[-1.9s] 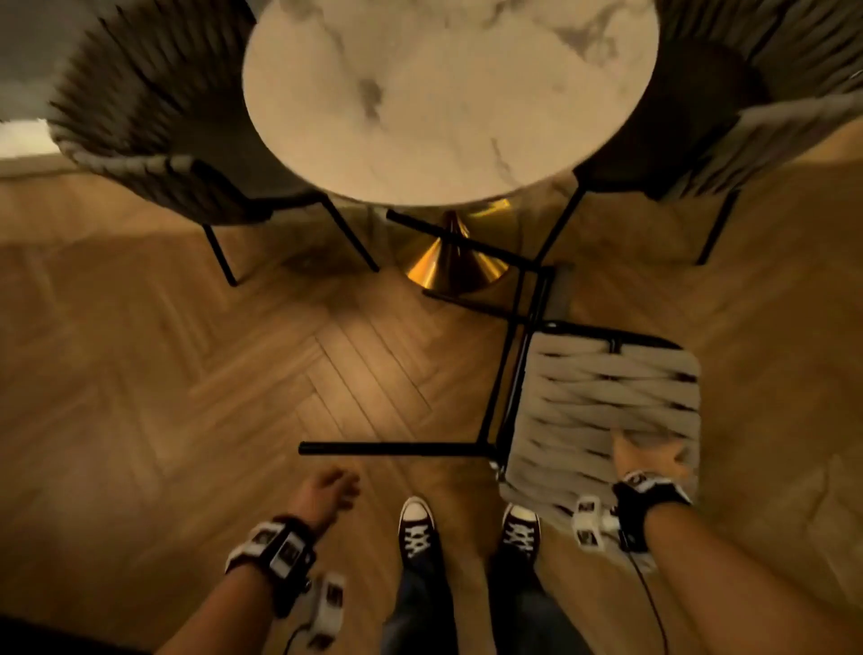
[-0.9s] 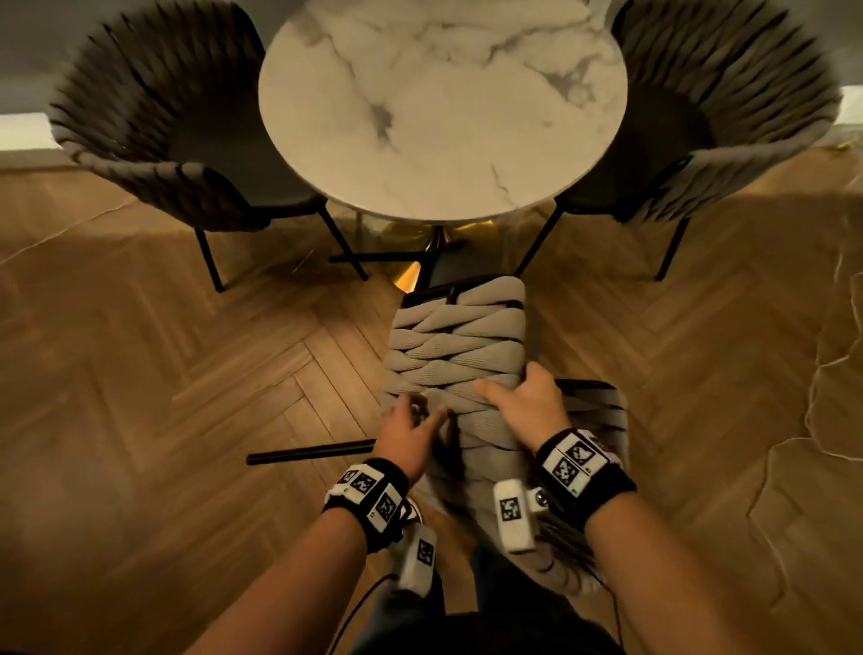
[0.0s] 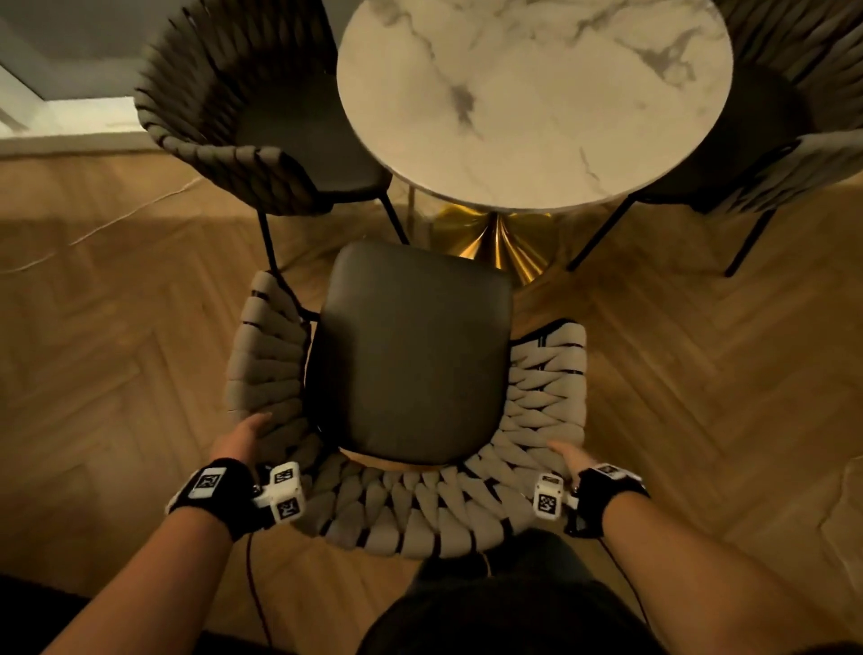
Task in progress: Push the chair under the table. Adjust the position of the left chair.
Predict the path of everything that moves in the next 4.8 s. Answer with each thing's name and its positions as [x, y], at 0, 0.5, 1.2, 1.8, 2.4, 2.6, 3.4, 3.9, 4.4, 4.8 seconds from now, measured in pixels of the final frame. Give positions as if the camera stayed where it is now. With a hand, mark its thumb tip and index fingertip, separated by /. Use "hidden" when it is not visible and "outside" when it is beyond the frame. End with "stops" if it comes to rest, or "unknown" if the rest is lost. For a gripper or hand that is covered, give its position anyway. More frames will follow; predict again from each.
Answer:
gray woven armchair: [411, 398] [474, 371] [508, 355] [512, 321] [521, 319] [395, 288] stops
gray woven armchair: [256, 115] [256, 115] [256, 115] [256, 115] [256, 115] [256, 115] [256, 115] [253, 100] [264, 100] [264, 84]
left hand: [277, 419]/[268, 433] [347, 413]/[342, 421] [366, 369]/[403, 386] [375, 326]/[410, 348] [409, 340]/[419, 353] [394, 328]/[400, 347] [227, 162]/[218, 156] [225, 154]/[213, 148] [243, 165]/[231, 155] [245, 143]/[235, 135]
right hand: [545, 446]/[558, 463] [610, 409]/[628, 427] [671, 393]/[623, 412] [672, 322]/[641, 360] [673, 316]/[662, 354] [619, 307]/[633, 320] [281, 143]/[283, 143] [253, 163]/[270, 160] [270, 170]/[286, 166] [273, 151]/[287, 146]

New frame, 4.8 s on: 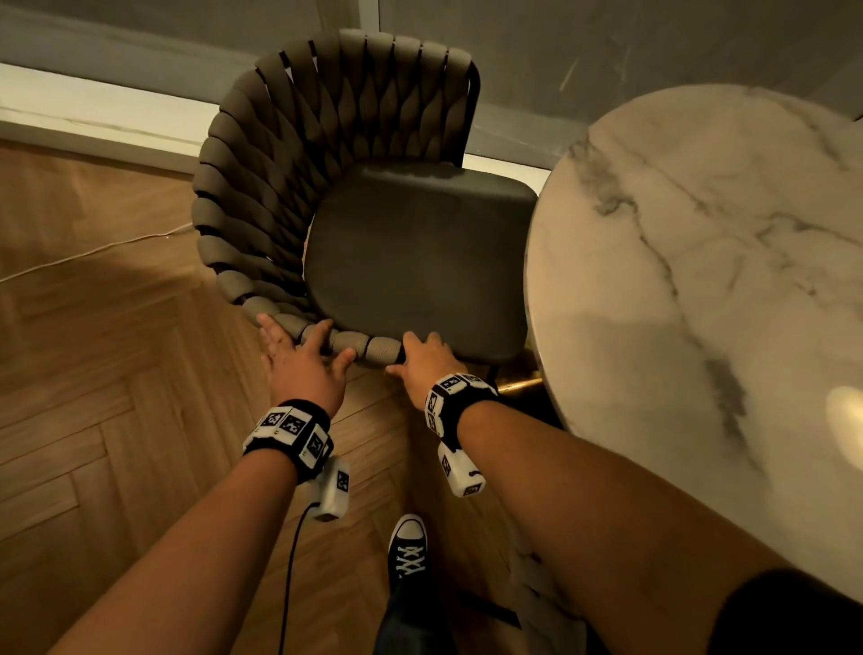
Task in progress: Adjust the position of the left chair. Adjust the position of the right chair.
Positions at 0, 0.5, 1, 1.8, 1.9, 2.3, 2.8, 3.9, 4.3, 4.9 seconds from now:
gray woven armchair: [367, 219] [380, 223] [383, 233] [387, 240] [389, 239] [534, 101] stops
left hand: [348, 350]/[327, 324] [349, 347]/[329, 320] [353, 360]/[334, 330] [366, 380]/[346, 350] [367, 381]/[346, 349] [380, 456]/[379, 455] unknown
right hand: [389, 366]/[405, 350] [387, 367]/[406, 354] [392, 379]/[410, 363] [404, 399]/[420, 384] [408, 401]/[420, 388] [544, 521]/[537, 523] unknown

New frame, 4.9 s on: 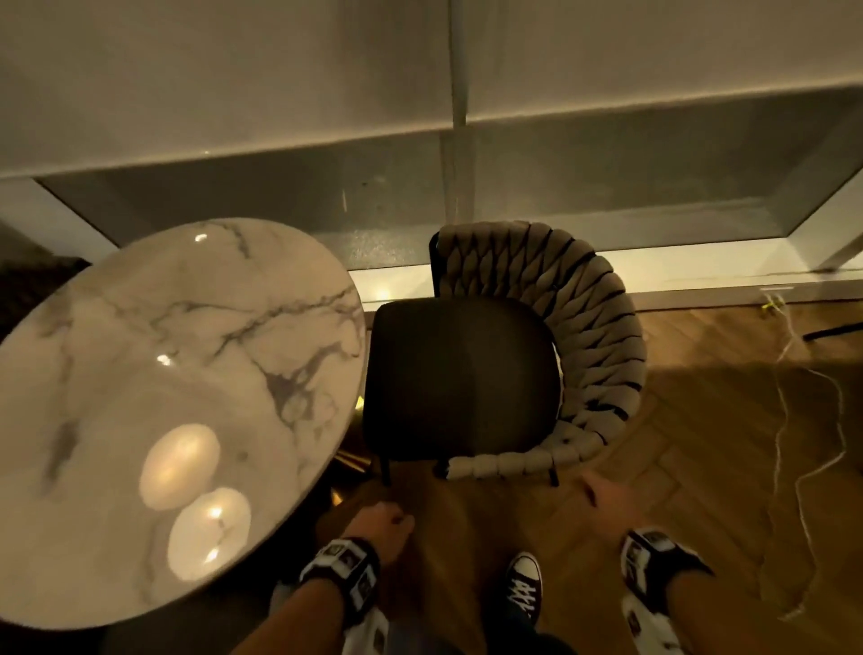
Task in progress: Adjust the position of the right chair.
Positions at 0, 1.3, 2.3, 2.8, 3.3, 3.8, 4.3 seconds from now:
gray woven armchair: [506, 358] [496, 335] [485, 336] [484, 335] [485, 342] [483, 346] [481, 351]

